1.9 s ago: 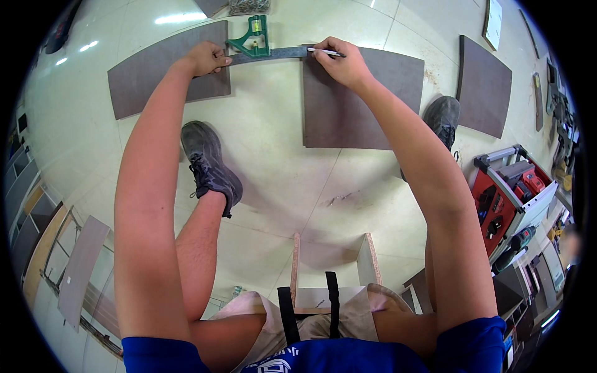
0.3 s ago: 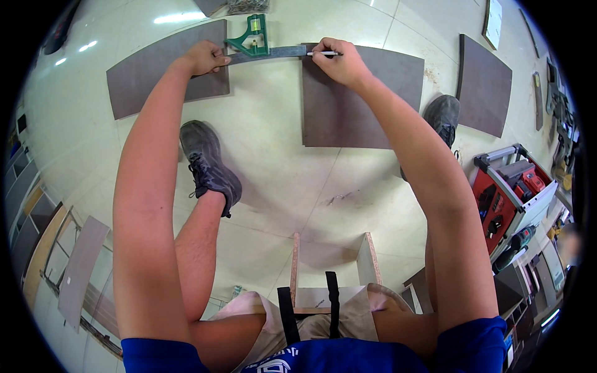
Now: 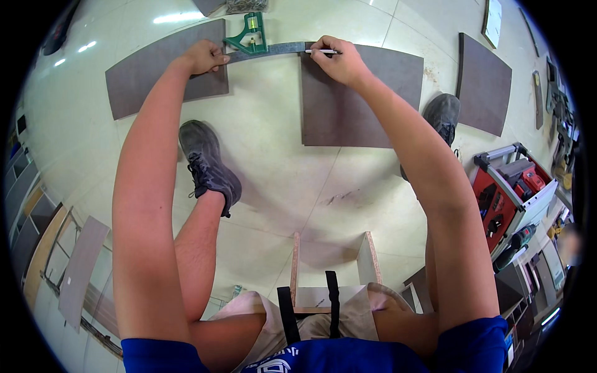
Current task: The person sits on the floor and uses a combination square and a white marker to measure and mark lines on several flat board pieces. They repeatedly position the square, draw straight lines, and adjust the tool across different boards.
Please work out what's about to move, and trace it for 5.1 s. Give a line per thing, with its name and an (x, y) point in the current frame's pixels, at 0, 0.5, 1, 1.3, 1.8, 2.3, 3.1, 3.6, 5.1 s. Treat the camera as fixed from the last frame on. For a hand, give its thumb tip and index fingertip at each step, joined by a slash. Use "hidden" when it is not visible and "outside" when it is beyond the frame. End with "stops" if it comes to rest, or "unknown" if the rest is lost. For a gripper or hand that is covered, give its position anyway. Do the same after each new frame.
green combination square with steel ruler: (258, 51) (229, 41) (292, 90) (285, 94) (285, 93) (289, 92) (285, 59) (342, 104) (292, 97)
white marker pen: (323, 51) (412, 74) (453, 162) (451, 154) (449, 149) (449, 149) (447, 139) (380, 142) (374, 121)
left hand: (230, 58)/(216, 64) (221, 70)/(218, 83) (294, 105)/(294, 115) (292, 109)/(288, 117) (294, 108)/(290, 115) (296, 108)/(289, 111) (298, 94)/(292, 88) (299, 74)/(290, 52) (291, 117)/(285, 116)
right hand: (315, 53)/(316, 52) (395, 62)/(386, 56) (444, 158)/(437, 150) (442, 151)/(437, 144) (440, 147)/(435, 140) (439, 146)/(434, 139) (435, 136)/(425, 131) (358, 147)/(341, 139) (375, 134)/(362, 121)

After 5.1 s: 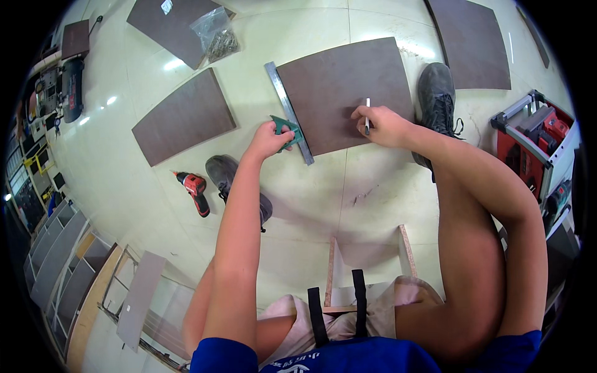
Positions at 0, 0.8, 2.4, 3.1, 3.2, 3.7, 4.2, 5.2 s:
green combination square with steel ruler: (290, 116) (291, 114) (297, 113) (295, 108) (295, 108) (294, 107) (302, 109) (308, 116)
white marker pen: (368, 116) (381, 115) hidden (382, 115) (382, 116) (382, 115) (366, 116) (358, 139)
left hand: (294, 134)/(290, 134) (292, 133)/(289, 135) (299, 131)/(295, 134) (295, 124)/(291, 126) (296, 123)/(291, 125) (295, 124)/(289, 125) (302, 129)/(299, 132) (317, 140)/(323, 148)
right hand: (371, 129)/(357, 119) (382, 128)/(370, 119) unknown

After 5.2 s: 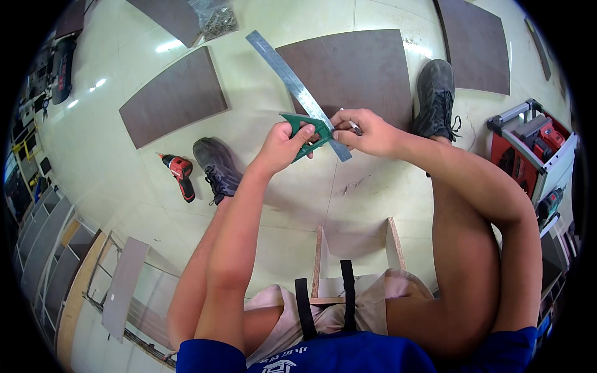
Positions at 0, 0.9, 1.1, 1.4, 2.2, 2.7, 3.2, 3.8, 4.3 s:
green combination square with steel ruler: (304, 101) (296, 93) (295, 93) (301, 84) (299, 87) (298, 87) (297, 88) (287, 76) (277, 81)
white marker pen: (354, 127) (351, 129) (360, 133) (356, 123) (359, 125) (361, 125) (359, 125) (349, 100) (313, 94)
left hand: (312, 126)/(318, 134) (270, 81)/(272, 85) (245, 65)/(249, 70) (246, 59)/(250, 64) (240, 65)/(244, 69) (247, 65)/(246, 66) (241, 65)/(251, 72) (254, 38)/(254, 42) (258, 44)/(255, 47)
right hand: (333, 138)/(333, 133) (344, 150)/(341, 141) (345, 148)/(345, 146) (334, 121)/(332, 134) (338, 125)/(336, 137) (339, 124)/(337, 137) (338, 127)/(336, 139) (339, 113)/(332, 101) (310, 106)/(297, 90)

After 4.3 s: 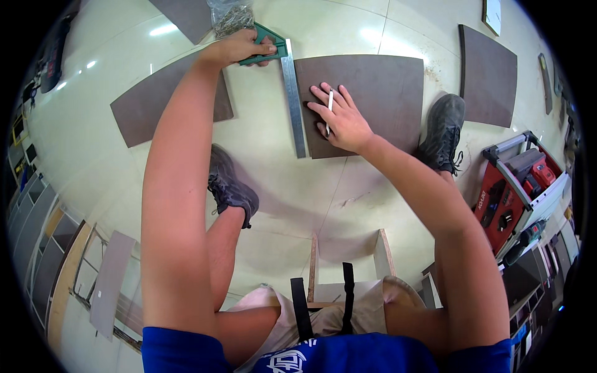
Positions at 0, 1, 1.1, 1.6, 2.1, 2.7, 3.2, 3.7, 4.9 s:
green combination square with steel ruler: (292, 91) (303, 95) (301, 94) (314, 95) (316, 98) stops
left hand: (278, 49)/(272, 51) (293, 66)/(275, 55) (289, 61)/(274, 51) (299, 59)/(291, 54) (306, 55)/(290, 51) (298, 57)/(284, 55) (296, 58)/(281, 56) (295, 59)/(281, 57) (299, 70)/(285, 57)
right hand: (324, 123)/(313, 105) (312, 127)/(309, 102) (312, 125)/(309, 102) (318, 122)/(314, 101) stops

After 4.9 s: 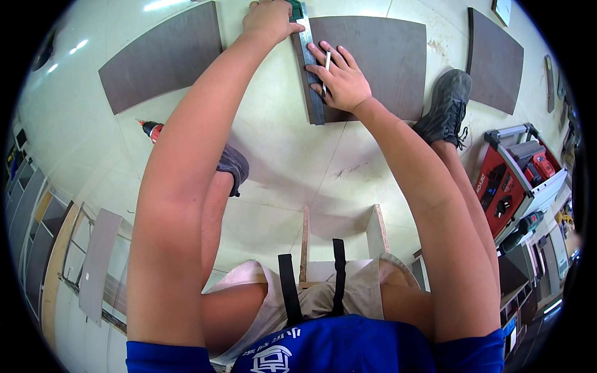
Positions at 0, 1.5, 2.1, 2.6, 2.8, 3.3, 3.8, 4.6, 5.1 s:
white marker pen: (326, 72) (333, 72) (339, 71) (343, 60) (348, 45) (313, 37) (308, 32) (307, 35) (301, 35)
left hand: (299, 30)/(284, 17) (305, 49)/(286, 19) (310, 48)/(292, 19) (306, 46)/(294, 13) (310, 46)/(304, 13) (298, 49)/(285, 11) stops
right hand: (316, 82)/(311, 67) (324, 80)/(316, 62) (327, 81)/(320, 61) (327, 68)/(324, 48) (326, 49)/(327, 35) (307, 40)/(302, 31) (303, 36)/(302, 31) (302, 36)/(302, 32) (305, 42)/(303, 34)

